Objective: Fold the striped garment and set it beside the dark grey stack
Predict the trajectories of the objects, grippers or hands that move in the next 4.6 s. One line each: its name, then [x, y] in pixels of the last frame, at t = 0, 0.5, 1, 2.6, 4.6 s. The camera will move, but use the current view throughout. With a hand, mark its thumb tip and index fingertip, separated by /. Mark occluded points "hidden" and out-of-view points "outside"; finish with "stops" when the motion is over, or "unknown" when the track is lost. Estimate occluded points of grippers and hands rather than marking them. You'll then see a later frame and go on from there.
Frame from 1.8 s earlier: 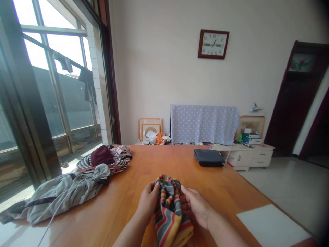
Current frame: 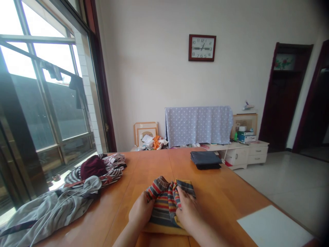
multicolored striped garment: [169, 206] [172, 205] [168, 204] [162, 176] [163, 185]
left hand: [154, 199]/[150, 199] [140, 195]/[135, 197] [161, 215]/[155, 192] [148, 166]/[145, 166] unknown
right hand: [179, 209]/[178, 188] [209, 189]/[212, 184] [183, 222]/[180, 201] [175, 162]/[176, 160] [177, 156]/[176, 154]

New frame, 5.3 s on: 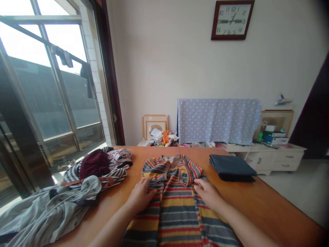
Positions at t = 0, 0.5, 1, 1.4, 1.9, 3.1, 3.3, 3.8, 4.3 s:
multicolored striped garment: [176, 206] [179, 239] outside outside outside outside [179, 241] [169, 226] [162, 216]
left hand: [156, 191]/[154, 179] outside/[156, 235] unknown
right hand: [196, 187]/[193, 181] outside outside outside outside outside [210, 237]/[206, 227] [185, 208]/[183, 204] [162, 197]/[163, 198]

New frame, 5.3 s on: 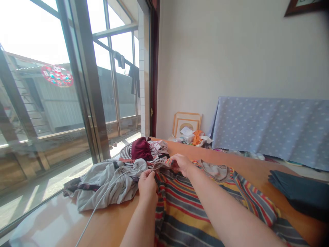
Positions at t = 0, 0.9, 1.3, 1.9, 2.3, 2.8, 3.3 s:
multicolored striped garment: [198, 210] [198, 212] [205, 213] [212, 213] [215, 213] [213, 218] [214, 221]
right hand: [171, 160]/[170, 160] [171, 161]/[171, 161] [180, 159]/[179, 158] unknown

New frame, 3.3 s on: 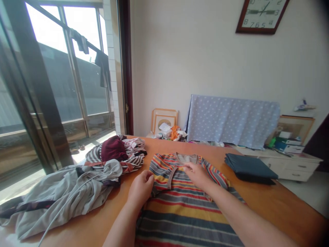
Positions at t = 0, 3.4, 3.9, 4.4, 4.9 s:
multicolored striped garment: [183, 204] [214, 190] [206, 185] [212, 186] [204, 186]
left hand: [153, 177]/[154, 177] [234, 155]/[229, 158] [232, 173]/[225, 172] unknown
right hand: [185, 169]/[182, 167] [273, 208]/[267, 207] [271, 215]/[263, 208] [272, 214]/[265, 208] [264, 207]/[265, 211]

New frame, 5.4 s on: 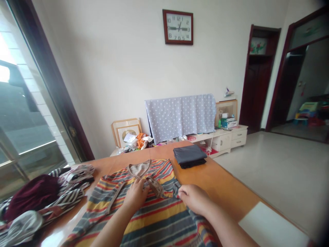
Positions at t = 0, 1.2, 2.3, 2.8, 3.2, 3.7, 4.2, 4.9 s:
multicolored striped garment: [145, 211] outside outside outside outside outside outside outside
left hand: [147, 187]/[147, 182] outside unknown
right hand: [180, 194]/[181, 199] outside outside outside unknown

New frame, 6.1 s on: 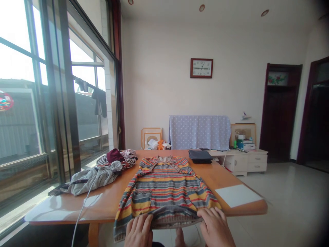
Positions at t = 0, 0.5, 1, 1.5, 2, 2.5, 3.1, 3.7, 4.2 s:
left hand: [146, 229]/[153, 217] [140, 228]/[146, 217] [149, 221]/[148, 214] [152, 201]/[149, 200] [152, 196]/[149, 197] [151, 192]/[150, 195] [154, 191]/[152, 193] [149, 183]/[147, 183] [148, 180]/[149, 179]
right hand: [208, 224]/[199, 218] [206, 224]/[199, 220] [200, 214]/[199, 217] [187, 195]/[188, 196] [186, 193]/[187, 197] [184, 189]/[184, 193] [185, 187]/[184, 189] [189, 182]/[187, 183] [186, 179]/[185, 177]

